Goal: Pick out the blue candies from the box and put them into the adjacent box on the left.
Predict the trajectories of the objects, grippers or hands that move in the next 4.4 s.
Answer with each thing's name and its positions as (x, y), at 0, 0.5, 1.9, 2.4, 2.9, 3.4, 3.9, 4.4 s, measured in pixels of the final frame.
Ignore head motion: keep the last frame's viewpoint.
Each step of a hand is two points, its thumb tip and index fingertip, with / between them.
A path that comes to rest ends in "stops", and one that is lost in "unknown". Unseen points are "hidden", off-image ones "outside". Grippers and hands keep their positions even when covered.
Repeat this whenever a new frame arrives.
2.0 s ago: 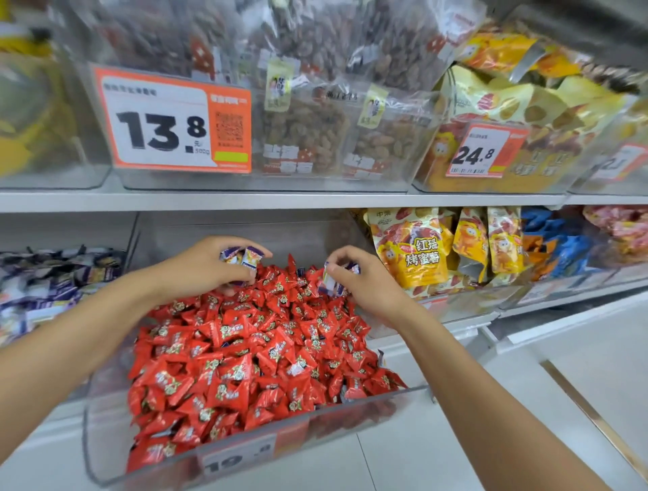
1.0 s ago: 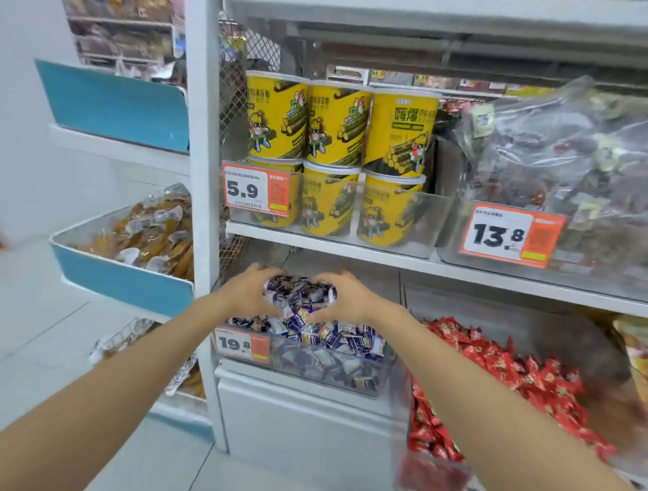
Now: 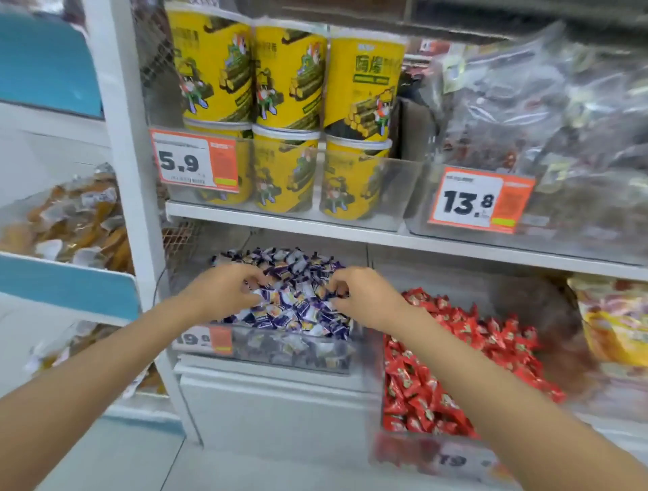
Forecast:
handful of blue-and-white wrapped candies: hidden hidden (498, 316) (499, 318) (434, 297) (431, 286) (427, 284) (426, 282)
left hand: (264, 298)/(266, 285) (481, 345)/(487, 332) (495, 320)/(507, 316) (512, 335)/(506, 330) (441, 302)/(445, 314) (450, 290)/(440, 301) (449, 285)/(428, 296) (444, 281)/(430, 293)
right hand: (335, 301)/(331, 296) (608, 391)/(604, 359) (599, 409)/(596, 367) (603, 409)/(597, 366) (550, 353)/(533, 335) (521, 370)/(513, 371) (474, 367)/(465, 362) (467, 362)/(458, 356)

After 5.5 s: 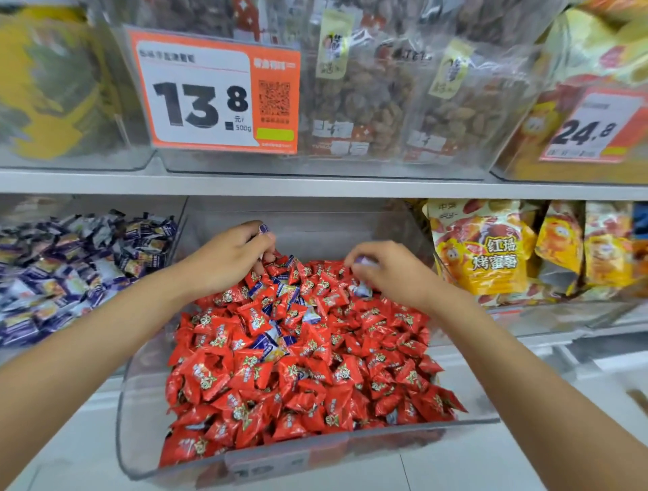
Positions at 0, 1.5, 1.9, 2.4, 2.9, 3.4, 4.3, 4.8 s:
handful of blue-and-white wrapped candies: (262, 232) (224, 232) (218, 229) (228, 245) (264, 323) (275, 308) (257, 282) (273, 270)
handful of blue-and-white wrapped candies: (364, 265) (353, 263) (317, 275) (317, 267) (343, 280) (365, 285) (336, 275) (317, 300)
left hand: (272, 233)/(272, 254) (245, 229)/(251, 247) (235, 227)/(243, 246) (247, 247)/(258, 258) (281, 361)/(291, 338) (280, 319)/(279, 308) (260, 296)/(257, 300) (281, 292)/(278, 286)
right hand: (357, 266)/(347, 269) (335, 267)/(342, 274) (290, 274)/(302, 290) (307, 282)/(297, 278) (327, 296)/(336, 292) (343, 299)/(351, 295) (321, 289)/(316, 273) (299, 314)/(302, 312)

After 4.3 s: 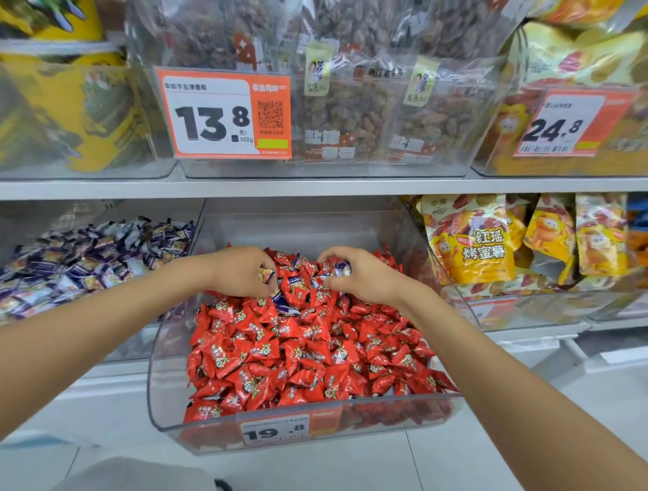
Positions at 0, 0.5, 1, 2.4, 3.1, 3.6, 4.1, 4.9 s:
handful of blue-and-white wrapped candies: (266, 276) (280, 266) (251, 250) (247, 255) hidden hidden hidden hidden
handful of blue-and-white wrapped candies: (337, 269) (320, 293) (304, 281) (318, 283) hidden hidden hidden hidden
left hand: (268, 289)/(266, 292) (288, 285)/(285, 280) (266, 254)/(262, 264) (253, 267)/(256, 255) (42, 288)/(45, 247) (100, 281)/(106, 277) (238, 278)/(252, 266) (254, 279)/(271, 267)
right hand: (323, 282)/(319, 268) (304, 305)/(308, 304) (294, 299)/(291, 272) (297, 293)/(298, 276) (65, 295)/(83, 231) (260, 284)/(252, 274) (262, 294)/(257, 274) (283, 314)/(277, 287)

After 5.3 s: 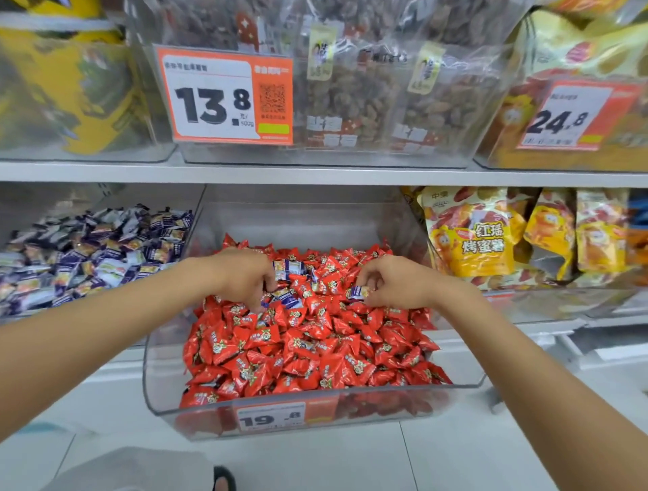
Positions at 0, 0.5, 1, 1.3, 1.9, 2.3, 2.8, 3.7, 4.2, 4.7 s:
handful of blue-and-white wrapped candies: (267, 297) (274, 267) (266, 257) (260, 250) (248, 236) (242, 227) (238, 220) (284, 296) (248, 229) (236, 240)
handful of blue-and-white wrapped candies: (357, 293) (362, 246) (326, 263) (345, 253) (300, 283) (286, 301) (340, 261) (338, 284) (357, 254) (345, 259)
left hand: (264, 313)/(273, 292) (277, 263)/(290, 256) (280, 254)/(284, 261) (315, 317)/(288, 312) (262, 248)/(273, 241) (260, 230)/(267, 226) (252, 223)/(259, 221) (287, 310)/(284, 289) (255, 234)/(258, 225) (252, 245)/(259, 225)
right hand: (365, 300)/(358, 288) (336, 258)/(358, 255) (324, 250)/(337, 268) (336, 246)/(334, 253) (271, 302)/(274, 296) (265, 326)/(264, 298) (317, 283)/(317, 276) (331, 294)/(341, 286) (345, 243)/(368, 262) (346, 265)/(347, 265)

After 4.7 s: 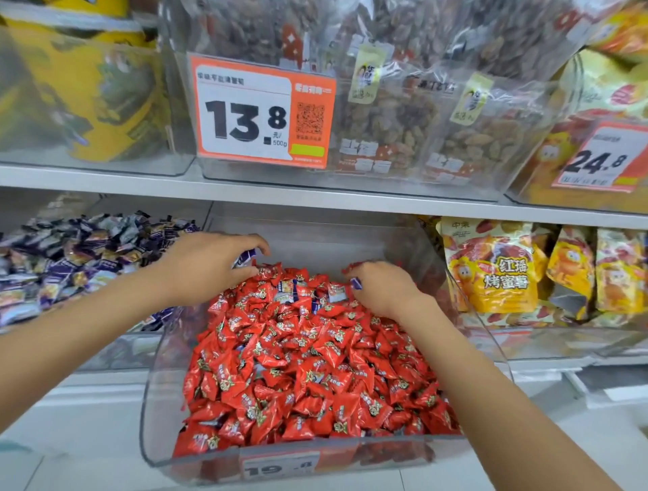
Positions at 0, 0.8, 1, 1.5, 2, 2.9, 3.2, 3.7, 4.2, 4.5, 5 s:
handful of blue-and-white wrapped candies: (245, 258) (243, 256) (243, 256) (243, 255) (243, 256) (284, 287) (282, 265) (283, 258) (272, 264) (271, 264) (297, 280)
handful of blue-and-white wrapped candies: (355, 282) (357, 272) (351, 279) (357, 286) (368, 291) (393, 289) (400, 280) (407, 290) (396, 300) (394, 301) (327, 294)
left hand: (263, 265)/(270, 244) (264, 263)/(270, 249) (263, 264)/(268, 251) (264, 263)/(268, 252) (266, 265)/(270, 251) (290, 310)/(290, 280) (300, 287)/(287, 277) (307, 266)/(295, 276) (294, 283)/(276, 268) (286, 282)/(303, 272) (302, 298)/(301, 286)
right hand: (356, 289)/(357, 288) (342, 284)/(354, 279) (340, 280)/(346, 274) (342, 269)/(342, 273) (341, 274)/(358, 282) (363, 267)/(381, 281) (369, 260)/(389, 274) (376, 276)/(391, 283) (367, 293)/(376, 294) (367, 297)/(365, 292) (315, 317)/(321, 300)

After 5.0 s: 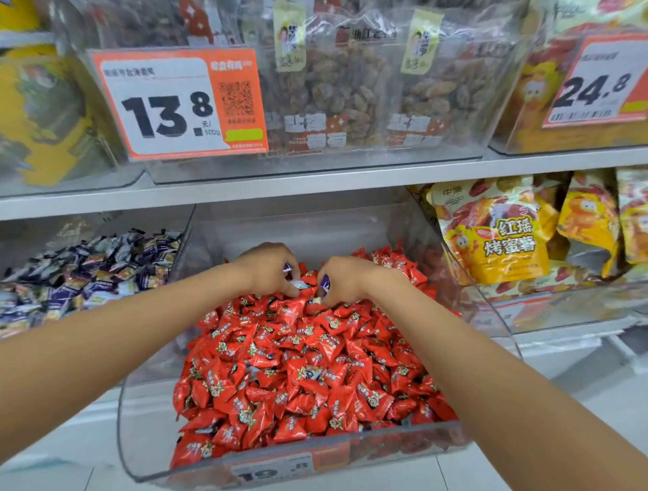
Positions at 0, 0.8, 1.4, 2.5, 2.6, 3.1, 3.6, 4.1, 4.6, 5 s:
handful of blue-and-white wrapped candies: (292, 275) (217, 254) outside hidden hidden hidden hidden hidden hidden hidden
handful of blue-and-white wrapped candies: (324, 285) (349, 283) (94, 265) hidden hidden hidden hidden hidden hidden hidden
blue-and-white wrapped candy: hidden hidden hidden (322, 359) (322, 359) (322, 359) (322, 357) (319, 296) hidden hidden
blue-and-white wrapped candy: hidden hidden hidden (282, 337) (282, 337) (282, 337) (282, 337) (282, 337) (287, 336) (350, 285)
blue-and-white wrapped candy: hidden hidden hidden hidden hidden hidden (242, 369) (242, 369) (242, 369) (256, 355)
red wrapped candy: hidden hidden hidden hidden hidden hidden (258, 336) (251, 295) hidden hidden
left hand: (298, 293)/(298, 281) (251, 267)/(248, 259) (19, 324)/outside (204, 320)/(212, 288) (209, 317)/(214, 289) (261, 352)/(275, 340) (260, 354)/(260, 336) (254, 317)/(284, 282) (240, 340)/(258, 321) (259, 365)/(264, 349)
right hand: (314, 310)/(320, 292) (308, 277)/(345, 288) (49, 306)/(103, 270) (311, 330)/(318, 309) (345, 321)/(344, 298) (338, 349)/(318, 323) (329, 360)/(308, 349) (321, 308)/(301, 279) (274, 353)/(285, 341) (342, 301)/(334, 274)

